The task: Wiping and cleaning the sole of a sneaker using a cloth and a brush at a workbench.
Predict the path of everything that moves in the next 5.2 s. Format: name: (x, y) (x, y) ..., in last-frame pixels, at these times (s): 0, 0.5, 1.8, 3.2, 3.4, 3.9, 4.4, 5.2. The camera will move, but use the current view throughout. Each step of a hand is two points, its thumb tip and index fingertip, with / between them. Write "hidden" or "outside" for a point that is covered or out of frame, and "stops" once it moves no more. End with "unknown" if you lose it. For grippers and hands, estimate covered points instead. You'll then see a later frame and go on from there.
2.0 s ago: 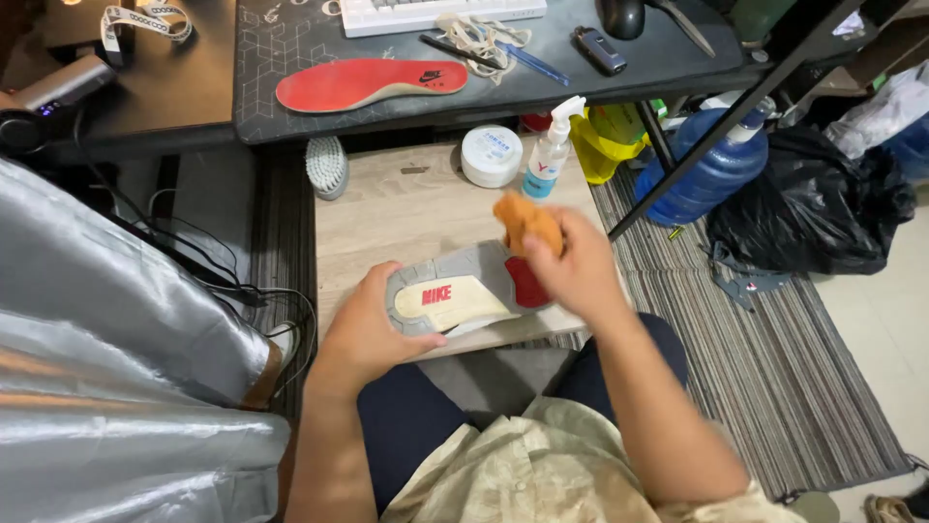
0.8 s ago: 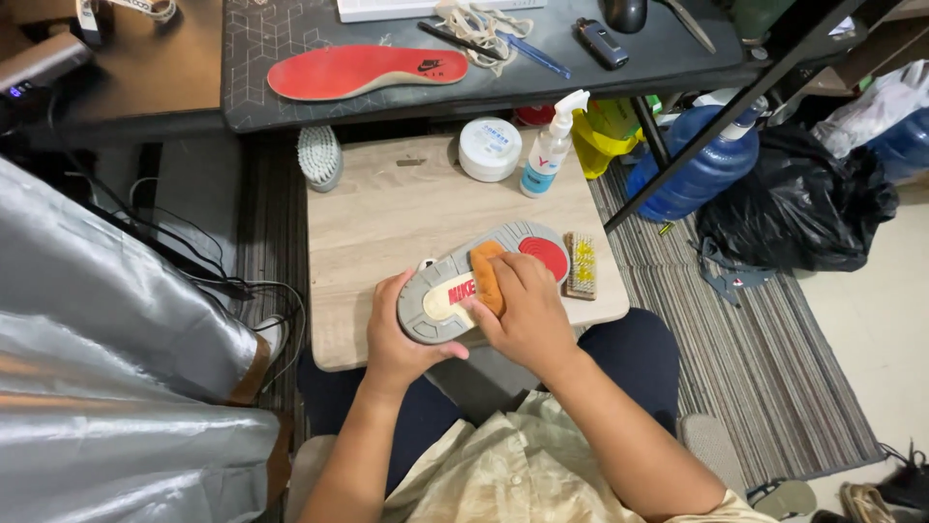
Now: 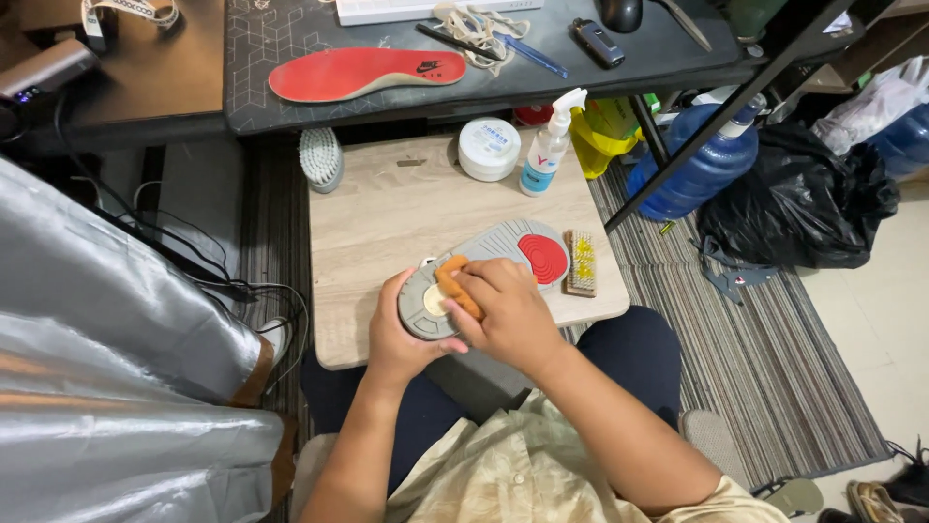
orange cloth: (457, 285) (475, 278) (481, 281) (462, 301) (476, 299) (457, 299) (465, 281) (462, 282)
right hand: (449, 305)/(453, 279) (470, 292)/(470, 269) (474, 294)/(470, 281) (460, 321)/(451, 305) (478, 317)/(471, 303) (454, 320)/(447, 307) (458, 297)/(453, 280) (455, 297)/(451, 283)

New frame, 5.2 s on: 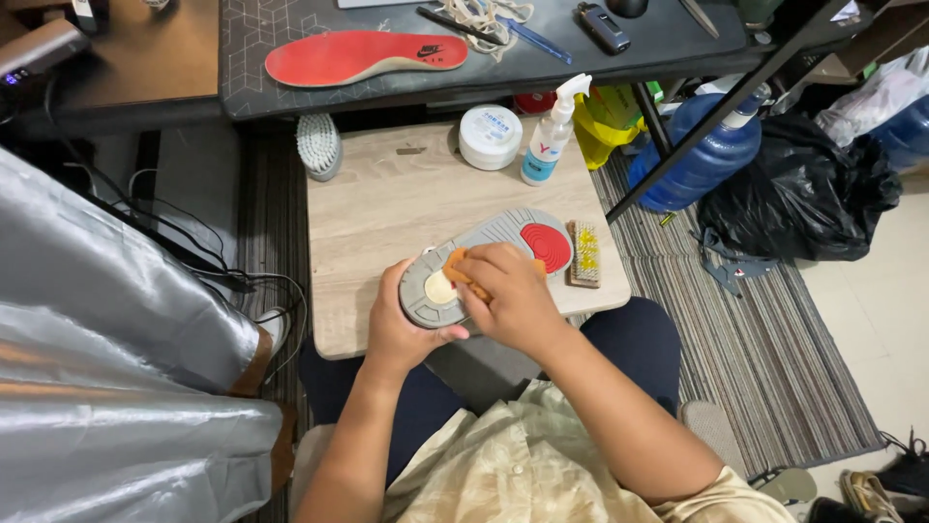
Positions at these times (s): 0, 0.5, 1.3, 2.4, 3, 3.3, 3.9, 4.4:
orange cloth: (464, 272) (475, 272) (464, 283) (502, 279) (496, 283) (449, 311) (471, 269) (479, 272)
right hand: (457, 288)/(453, 273) (469, 283)/(463, 271) (454, 291)/(450, 277) (487, 283)/(487, 273) (483, 288)/(486, 276) (441, 321)/(438, 307) (462, 281)/(459, 268) (472, 282)/(467, 269)

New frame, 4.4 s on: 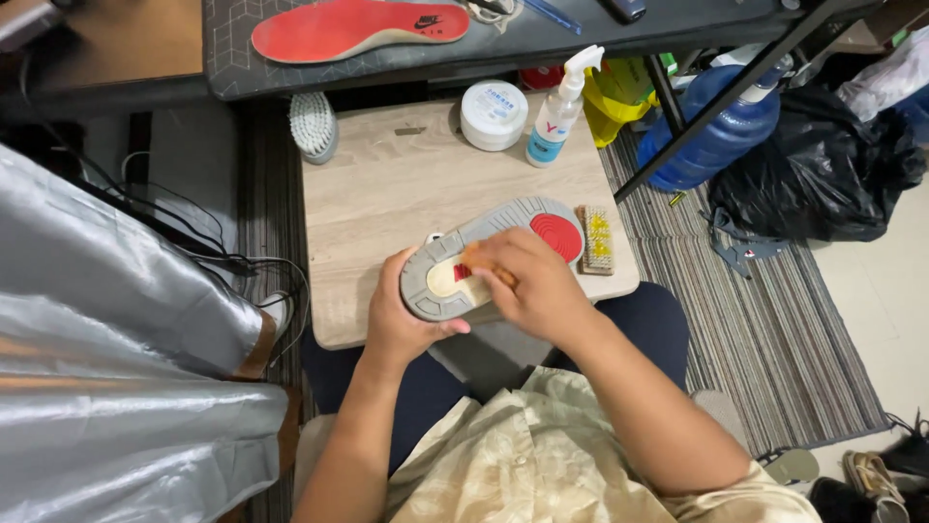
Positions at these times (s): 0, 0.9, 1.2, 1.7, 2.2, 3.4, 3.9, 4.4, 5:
orange cloth: (482, 263) (472, 259) (479, 284) (502, 269) (472, 260) (475, 271) (476, 265) (486, 274) (513, 202)
left hand: (480, 329)/(416, 245) (476, 334)/(418, 245) (477, 341)/(421, 247) (445, 340)/(385, 245) (452, 336)/(387, 240) (455, 330)/(390, 239) stops
right hand: (474, 273)/(469, 260) (468, 276)/(459, 263) (481, 299)/(467, 293) (487, 274)/(481, 258) (426, 289)/(417, 276) (480, 280)/(473, 274) (440, 298)/(423, 284) (492, 290)/(484, 279) (520, 172)/(527, 156)

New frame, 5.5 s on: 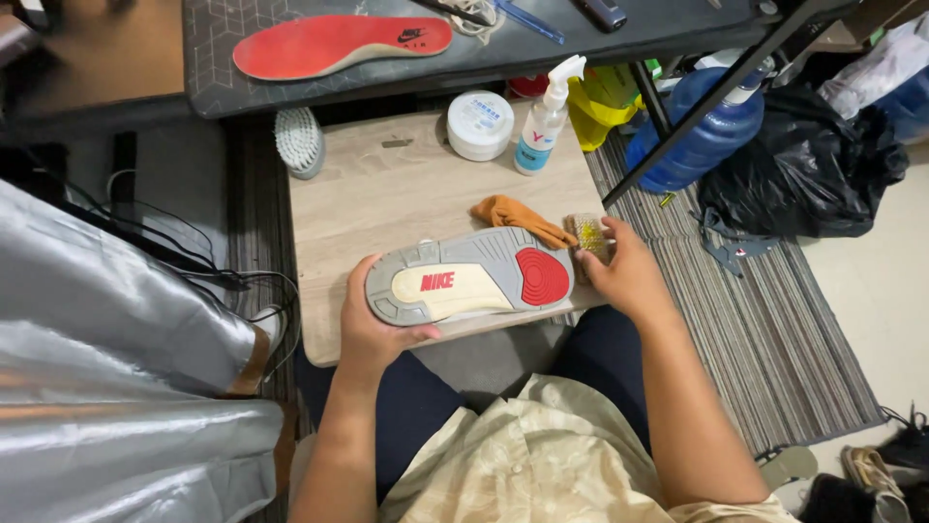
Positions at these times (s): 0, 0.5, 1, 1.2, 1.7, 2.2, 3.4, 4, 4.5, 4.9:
wooden scrub brush with yellow bristles: (589, 243) (587, 246) (631, 245) (609, 268) (557, 278) (473, 271) (463, 277) (475, 247) (470, 255) (468, 278)
right hand: (582, 256)/(604, 222) (578, 280)/(619, 227) (642, 287)/(610, 248) (667, 277)/(573, 246) (598, 243)/(531, 253) (475, 297)/(462, 244) (472, 301)/(452, 274) (480, 272)/(465, 241) (474, 278)/(458, 252) (477, 301)/(457, 278)

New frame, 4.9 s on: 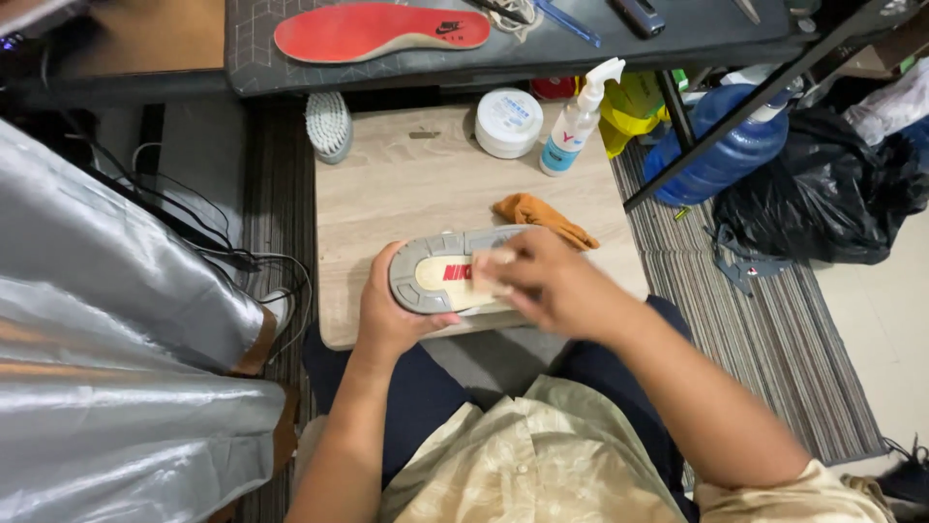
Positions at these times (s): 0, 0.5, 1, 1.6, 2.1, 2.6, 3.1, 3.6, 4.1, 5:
wooden scrub brush with yellow bristles: (499, 272) (497, 249) (498, 245) (496, 250) (477, 268) (488, 246) (484, 255) (468, 284) (477, 256) (472, 263)
right hand: (502, 297)/(484, 272) (493, 273)/(480, 247) (496, 270)/(483, 242) (498, 274)/(482, 248) (478, 293)/(462, 266) (487, 274)/(478, 246) (486, 283)/(475, 258) (471, 310)/(455, 285) (485, 290)/(465, 255) (476, 293)/(462, 266)

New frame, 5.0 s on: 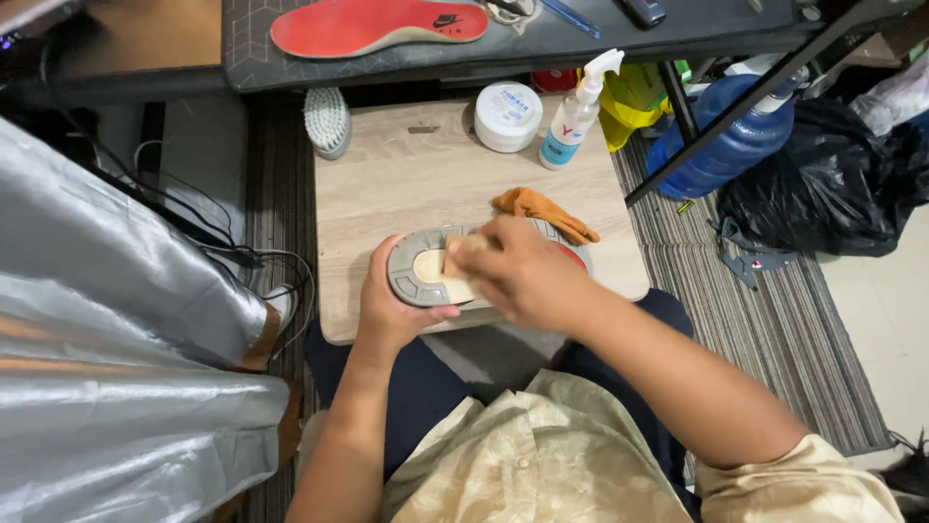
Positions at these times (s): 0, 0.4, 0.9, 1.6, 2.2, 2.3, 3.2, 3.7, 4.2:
wooden scrub brush with yellow bristles: (470, 257) (467, 264) (460, 268) (459, 243) (457, 242) (448, 271) (463, 241) (465, 256) (470, 267)
right hand: (474, 288)/(460, 261) (469, 288)/(456, 264) (468, 295)/(450, 266) (467, 268)/(455, 253) (468, 271)/(453, 253) (459, 292)/(447, 280) (469, 269)/(455, 248) (477, 288)/(456, 257) (480, 290)/(461, 271)

